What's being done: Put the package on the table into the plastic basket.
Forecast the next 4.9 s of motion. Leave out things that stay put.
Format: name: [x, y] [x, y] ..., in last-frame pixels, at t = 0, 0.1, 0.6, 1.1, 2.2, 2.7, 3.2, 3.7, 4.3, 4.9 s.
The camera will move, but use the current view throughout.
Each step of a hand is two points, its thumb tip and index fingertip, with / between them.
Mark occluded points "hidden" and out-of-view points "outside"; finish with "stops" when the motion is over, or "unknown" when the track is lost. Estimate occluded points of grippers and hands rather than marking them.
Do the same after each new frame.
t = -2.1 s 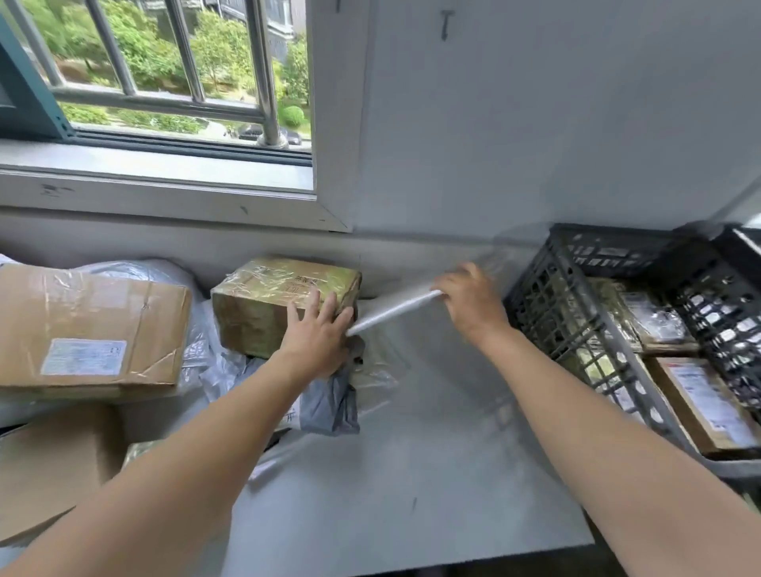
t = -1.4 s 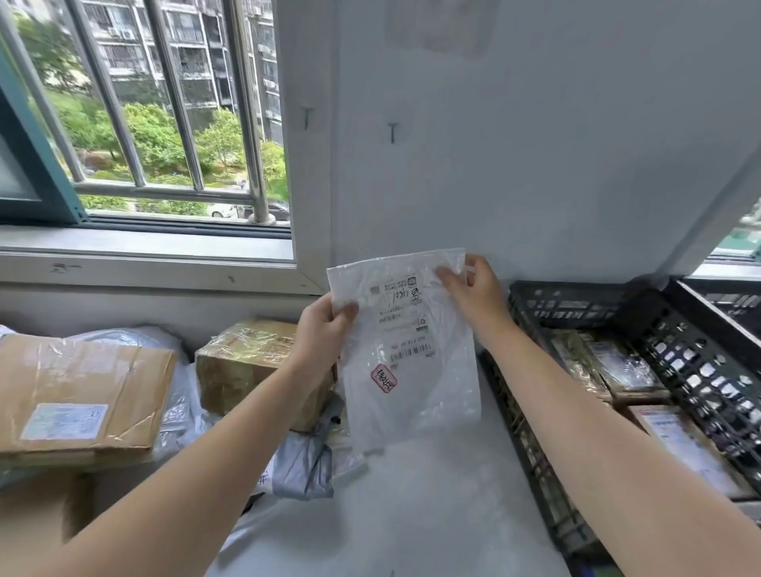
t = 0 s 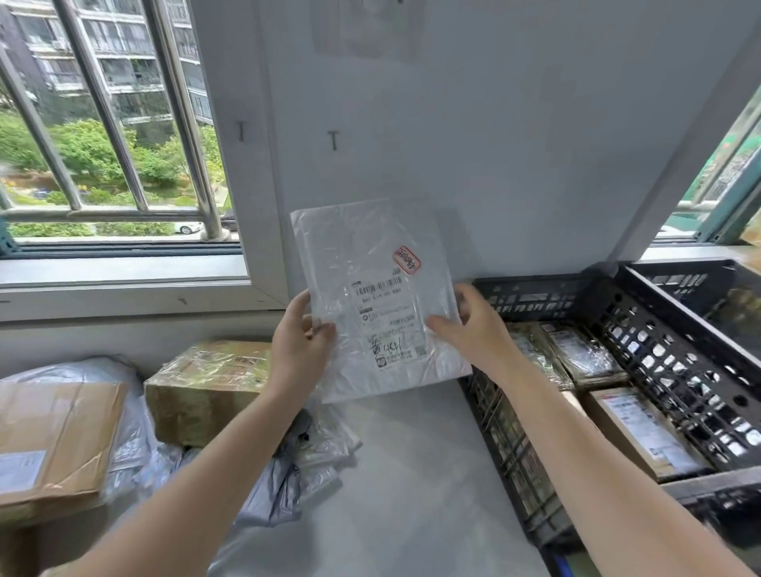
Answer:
white flat plastic mailer with red stamp: [378, 300] [389, 306] [426, 313] [469, 330] outside outside outside outside outside outside
left hand: [330, 325]/[315, 291] [336, 333]/[325, 298] [367, 344]/[355, 304] [390, 363]/[385, 321] outside outside outside outside/[749, 406] outside/[750, 451] outside/[745, 414]
right hand: [425, 315]/[437, 292] [430, 310]/[444, 291] [468, 307]/[481, 299] [492, 317]/[508, 307] outside outside outside [757, 394]/[735, 397] outside/[726, 407] outside/[731, 407]

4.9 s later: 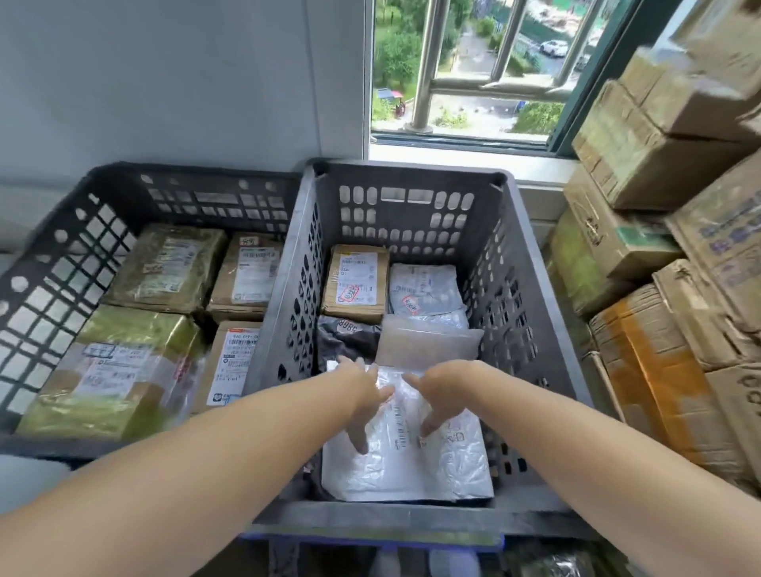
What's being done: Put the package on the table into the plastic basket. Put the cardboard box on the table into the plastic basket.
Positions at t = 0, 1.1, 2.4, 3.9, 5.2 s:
white flat plastic mailer with red stamp: [407, 443] [171, 468] hidden hidden hidden
left hand: [363, 449]/[396, 379] outside outside outside outside
right hand: [419, 436]/[403, 369] outside outside outside outside

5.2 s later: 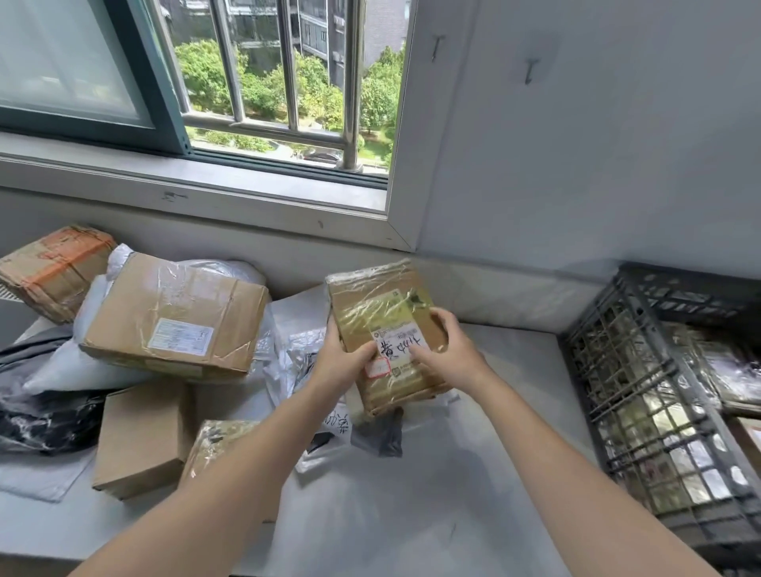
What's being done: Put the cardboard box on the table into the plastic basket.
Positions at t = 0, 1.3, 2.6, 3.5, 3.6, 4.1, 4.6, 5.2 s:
brown cardboard box wrapped in yellowish tape: [386, 337] [414, 264] [461, 281] [473, 298] [479, 301] outside outside outside
left hand: [376, 345]/[354, 312] [394, 290]/[351, 224] [427, 301]/[389, 239] [428, 305]/[406, 231] [432, 302]/[415, 231] [723, 268]/[713, 181] outside outside
right hand: [409, 347]/[428, 310] [420, 279]/[476, 235] [472, 286]/[498, 246] [535, 285]/[546, 243] [548, 287]/[566, 242] outside outside outside

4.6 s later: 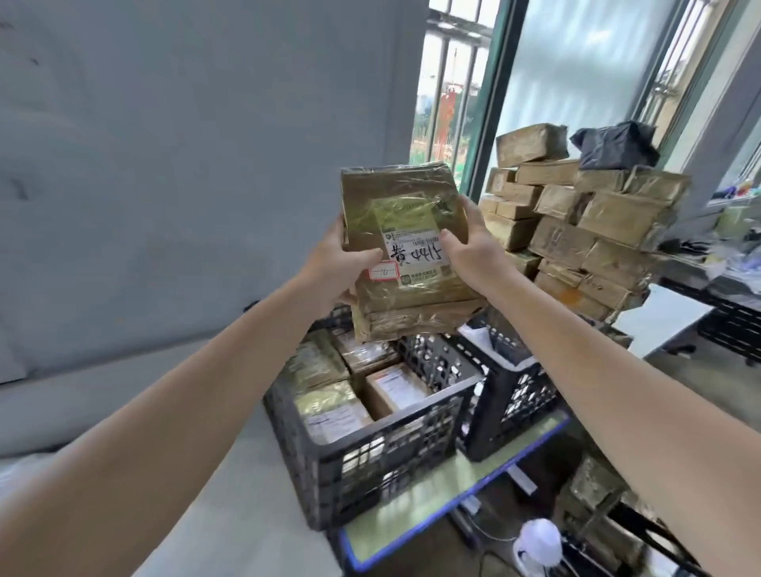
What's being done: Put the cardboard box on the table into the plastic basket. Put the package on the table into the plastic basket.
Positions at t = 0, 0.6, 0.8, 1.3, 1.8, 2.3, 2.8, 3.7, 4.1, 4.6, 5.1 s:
brown cardboard box wrapped in yellowish tape: [408, 250] [503, 233] [491, 250] [476, 286] [475, 288] [473, 289] [486, 300] [491, 352] [494, 352] [489, 341] [489, 341]
left hand: [381, 253]/[369, 222] [496, 250]/[448, 214] [487, 261]/[441, 234] [486, 301]/[444, 282] [486, 313]/[445, 289] [479, 314]/[440, 290] [472, 302]/[432, 294] [490, 385]/[456, 338] [489, 381]/[453, 333] [474, 311]/[443, 271] [334, 402]/[268, 344]
right hand: [444, 228]/[454, 192] [508, 226]/[526, 199] [495, 242]/[505, 224] [469, 282]/[468, 272] [456, 295]/[448, 287] [453, 292]/[449, 280] [462, 292]/[456, 270] [492, 360]/[452, 324] [493, 359]/[453, 324] [459, 293]/[443, 260] [336, 388]/[305, 327]

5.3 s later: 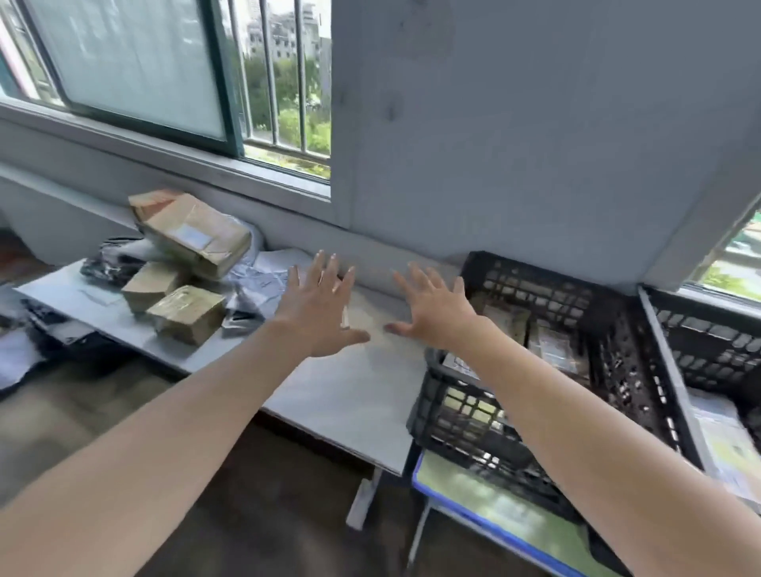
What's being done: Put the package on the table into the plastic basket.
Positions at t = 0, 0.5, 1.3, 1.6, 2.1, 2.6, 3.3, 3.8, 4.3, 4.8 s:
crumpled gray plastic package: [262, 292] [262, 292] [262, 292] [275, 281] [277, 239] [274, 228] [279, 232] [294, 196] [280, 159] [266, 130]
left hand: [369, 328]/[350, 260] [282, 301]/[261, 256] [251, 311]/[257, 273] [251, 303]/[260, 275] [270, 229]/[273, 226] [273, 198]/[265, 204] [276, 214]/[282, 211] [276, 204]/[276, 199] [263, 178]/[263, 172] [247, 148]/[249, 150]
right hand: [383, 321]/[393, 265] [295, 301]/[312, 267] [256, 319]/[281, 293] [257, 316]/[282, 298] [299, 236]/[302, 242] [303, 204]/[316, 207] [290, 203]/[293, 191] [306, 205]/[339, 207] [296, 166]/[322, 153] [268, 149]/[311, 117]

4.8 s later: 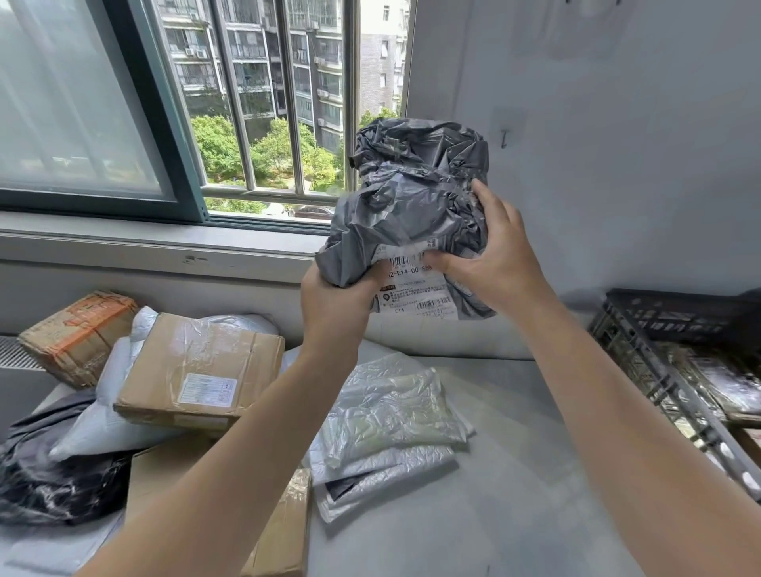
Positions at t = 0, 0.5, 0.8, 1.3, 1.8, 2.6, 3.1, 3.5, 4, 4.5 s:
crumpled gray plastic package: [410, 220] [412, 214] [408, 211] [391, 207] [423, 253] outside outside outside [677, 369] [660, 369]
left hand: [390, 263]/[366, 257] [386, 256]/[370, 248] [383, 253]/[367, 249] [362, 246]/[346, 242] [391, 288]/[377, 282] outside outside outside [717, 419]/[670, 356] [683, 432]/[651, 365]
right hand: [422, 253]/[475, 179] [425, 246]/[477, 173] [421, 244]/[472, 172] [404, 237]/[450, 164] [450, 272]/[481, 217] outside outside outside [700, 391]/[688, 354] [690, 414]/[666, 357]

